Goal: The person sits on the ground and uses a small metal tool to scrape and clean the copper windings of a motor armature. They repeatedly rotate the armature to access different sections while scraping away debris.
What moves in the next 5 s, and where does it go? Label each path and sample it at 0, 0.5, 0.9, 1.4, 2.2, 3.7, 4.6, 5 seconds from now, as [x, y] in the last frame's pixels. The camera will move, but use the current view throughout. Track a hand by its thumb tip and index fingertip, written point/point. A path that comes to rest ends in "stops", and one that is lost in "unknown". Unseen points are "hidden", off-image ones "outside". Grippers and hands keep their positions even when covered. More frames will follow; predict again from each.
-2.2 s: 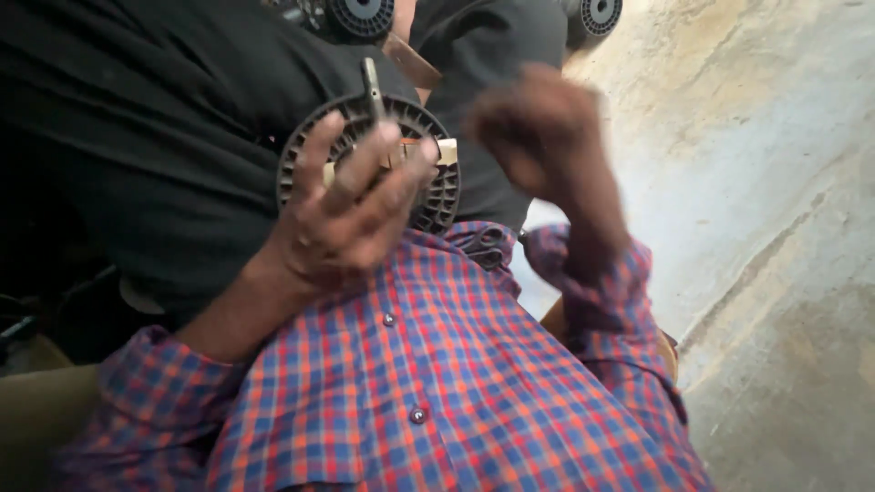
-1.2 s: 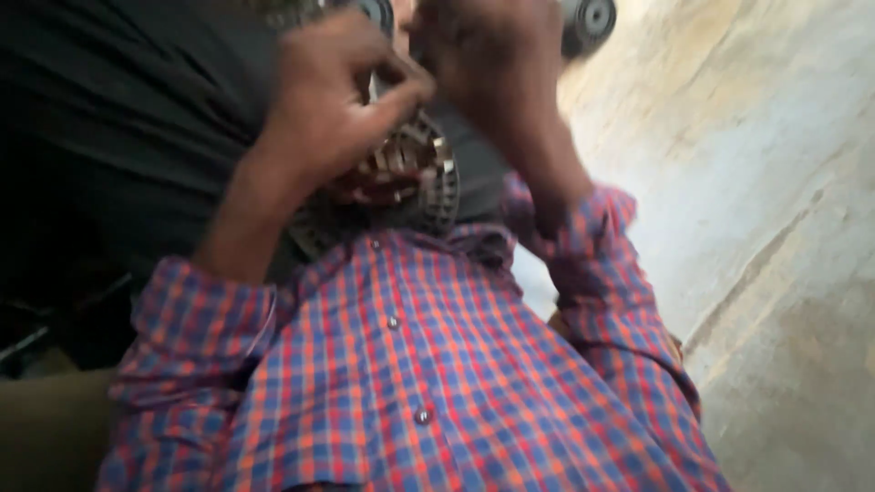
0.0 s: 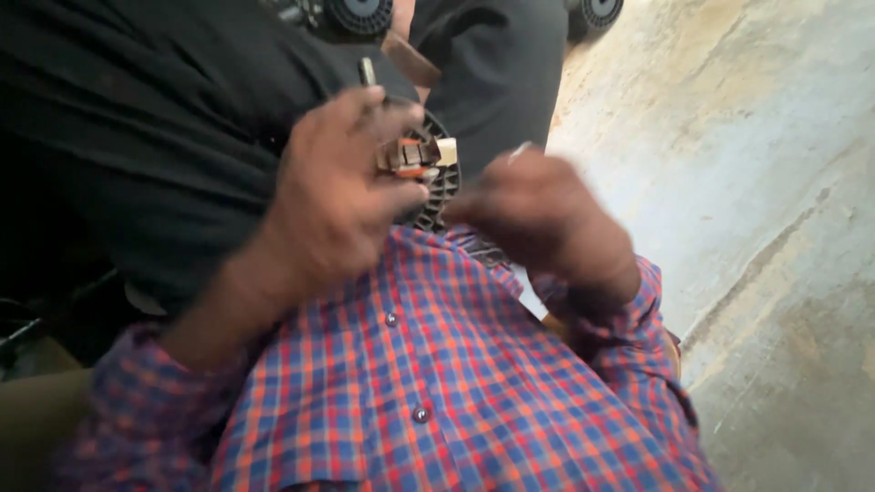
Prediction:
left hand: [394, 179]/[399, 162] [418, 94]/[407, 70] [395, 196]/[400, 174] [420, 169]/[434, 141] outside [373, 3]/outside outside outside
right hand: [460, 216]/[448, 203] [413, 62]/[420, 58] [464, 171]/[463, 159] [366, 52]/[360, 37] outside outside outside outside

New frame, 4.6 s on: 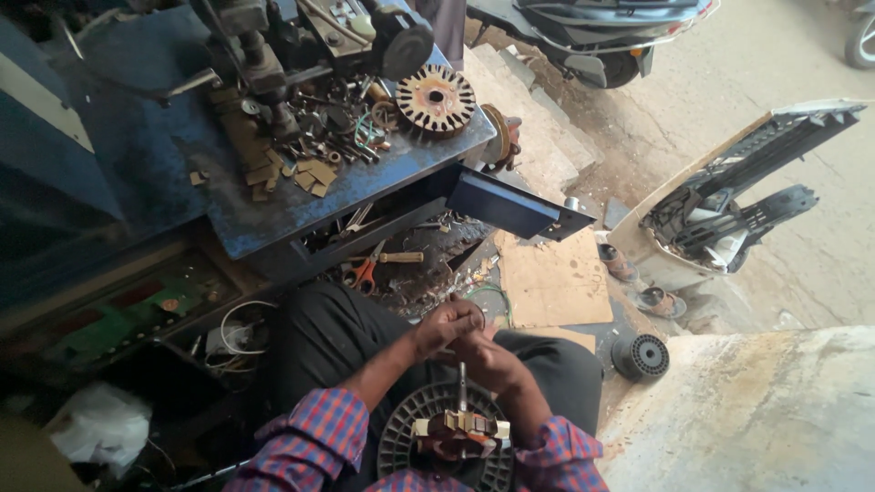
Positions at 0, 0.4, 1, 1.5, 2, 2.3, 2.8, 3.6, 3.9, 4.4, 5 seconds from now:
left hand: [501, 313]/[500, 320] [501, 321]/[511, 301] [508, 369]/[515, 306] [507, 371]/[511, 305] [509, 372]/[514, 308] [512, 370]/[514, 302] [498, 337]/[481, 270] [461, 451]/[460, 438] [463, 446]/[461, 435] [468, 458]/[473, 449] [472, 427]/[477, 417]
right hand: [476, 337]/[419, 302] [485, 313]/[436, 281] [473, 273]/[435, 285] [453, 286]/[425, 283] [452, 286]/[425, 284] [449, 286]/[421, 282] [479, 307]/[463, 280] [489, 451]/[475, 426] [496, 438]/[499, 423] [518, 467]/[520, 456] outside

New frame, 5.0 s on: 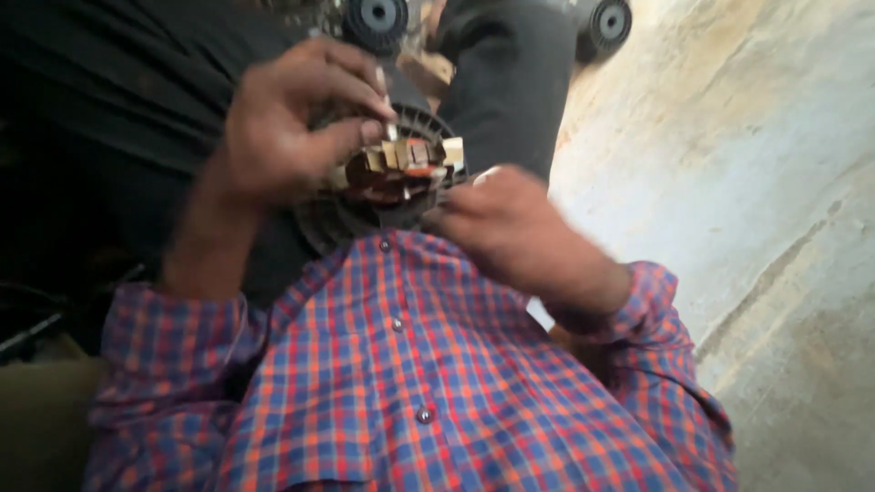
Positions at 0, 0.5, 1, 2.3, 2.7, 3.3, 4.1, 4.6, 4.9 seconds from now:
small thin metal tool: [485, 175] hidden hidden [538, 105] [487, 48] hidden hidden hidden [486, 36]
left hand: [409, 139]/[413, 123] [423, 113]/[422, 101] [401, 191]/[392, 182] [400, 176]/[408, 166] [425, 129]/[417, 106] [422, 117]/[410, 102] [405, 119]/[392, 104] [407, 199]/[402, 183] [425, 134]/[426, 108]
right hand: [451, 229]/[437, 223] [423, 101]/[434, 96] [452, 140]/[456, 130] [452, 177]/[445, 162] [427, 134]/[427, 123] [420, 79]/[439, 75] [425, 62]/[434, 55] [432, 128]/[444, 116] [413, 111]/[426, 109]

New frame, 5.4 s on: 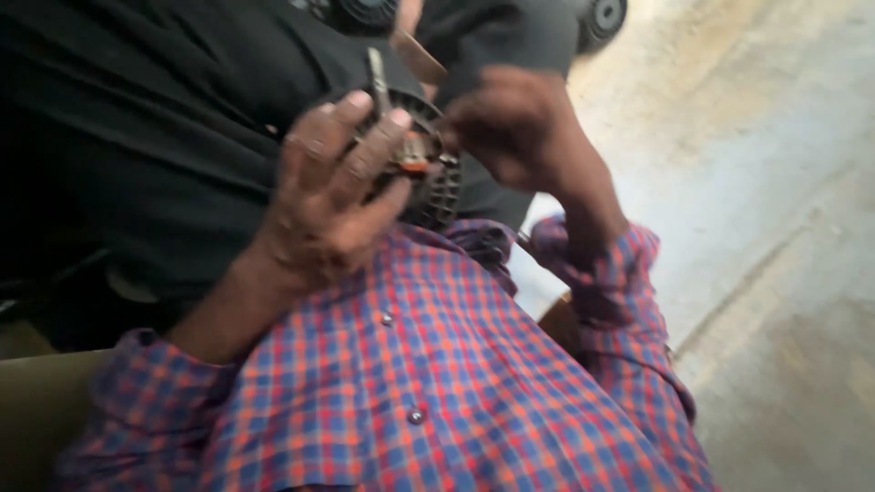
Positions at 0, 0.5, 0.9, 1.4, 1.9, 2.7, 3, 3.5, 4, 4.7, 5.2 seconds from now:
motor armature with copper windings and shaft: [399, 153] [388, 168] [403, 155] [399, 162] [377, 166] [375, 167] [389, 161] [386, 169] [406, 162] [400, 162] [387, 161]
small thin metal tool: [477, 108] [460, 185] [490, 158] [529, 121] [454, 149] [452, 128] [456, 152] [463, 190] hidden hidden hidden
left hand: [384, 191]/[384, 176] [387, 132]/[397, 109] [390, 169]/[387, 163] [399, 183]/[405, 168] [403, 123]/[406, 102] [424, 125]/[426, 94] [388, 196]/[395, 183] [387, 150]/[392, 124] [392, 152]/[386, 135] [393, 197]/[386, 191] [416, 97]/[418, 77]
right hand: [448, 143]/[452, 133] [433, 226]/[424, 219] [417, 70]/[426, 66] [455, 188]/[446, 175] [422, 191]/[426, 189] [424, 185]/[427, 182] [441, 128]/[448, 116] [438, 241]/[428, 233] [417, 82]/[421, 74] [444, 160]/[445, 145] unknown

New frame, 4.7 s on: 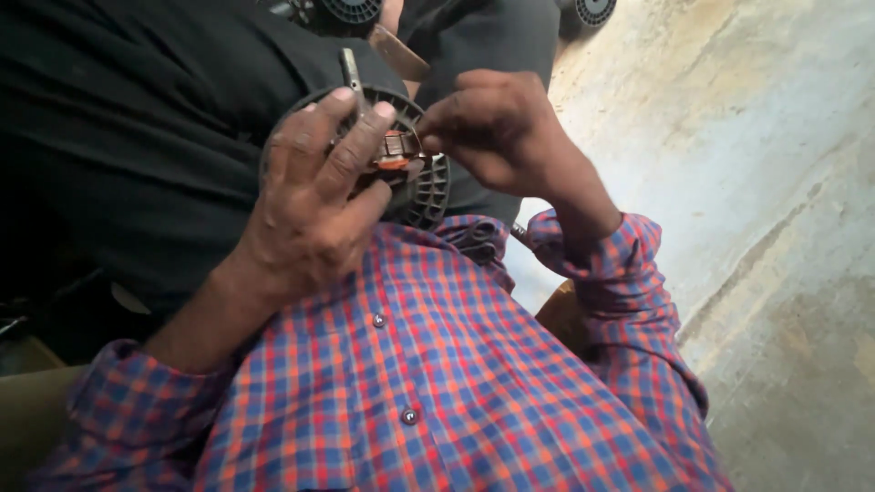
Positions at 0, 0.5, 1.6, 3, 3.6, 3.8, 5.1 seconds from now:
motor armature with copper windings and shaft: [386, 150] [371, 150] [383, 160] [355, 150] [393, 147] [352, 150] [377, 141]
small thin metal tool: hidden hidden [467, 184] [435, 107] [445, 58] [448, 46] hidden
left hand: [381, 188]/[373, 182] [396, 78]/[398, 58] [381, 155]/[384, 135] [390, 107]/[399, 80] [381, 115]/[373, 103] [394, 98]/[392, 73] [371, 160]/[362, 152]

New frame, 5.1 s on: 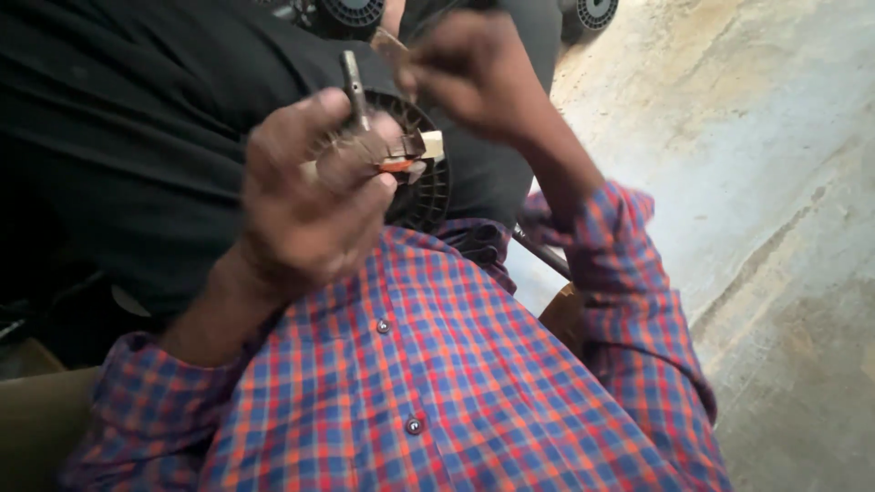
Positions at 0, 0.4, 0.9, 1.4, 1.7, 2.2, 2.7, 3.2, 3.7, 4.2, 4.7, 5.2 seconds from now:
small thin metal tool: hidden [455, 162] [486, 151] [518, 139] [505, 154] [486, 177] [478, 133] [469, 83] [459, 26] [452, 100] [447, 163] hidden
left hand: [377, 169]/[367, 161] [367, 122]/[378, 95] [381, 124]/[364, 108] [378, 190]/[374, 179] [379, 185]/[376, 169] [401, 154]/[398, 142] [401, 100]/[405, 84] [393, 190]/[387, 179] [377, 97]/[378, 79] [389, 193]/[385, 175] [364, 108]/[363, 96] [370, 215]/[382, 173]
right hand: [405, 82]/[411, 78] [417, 205]/[413, 196] unknown

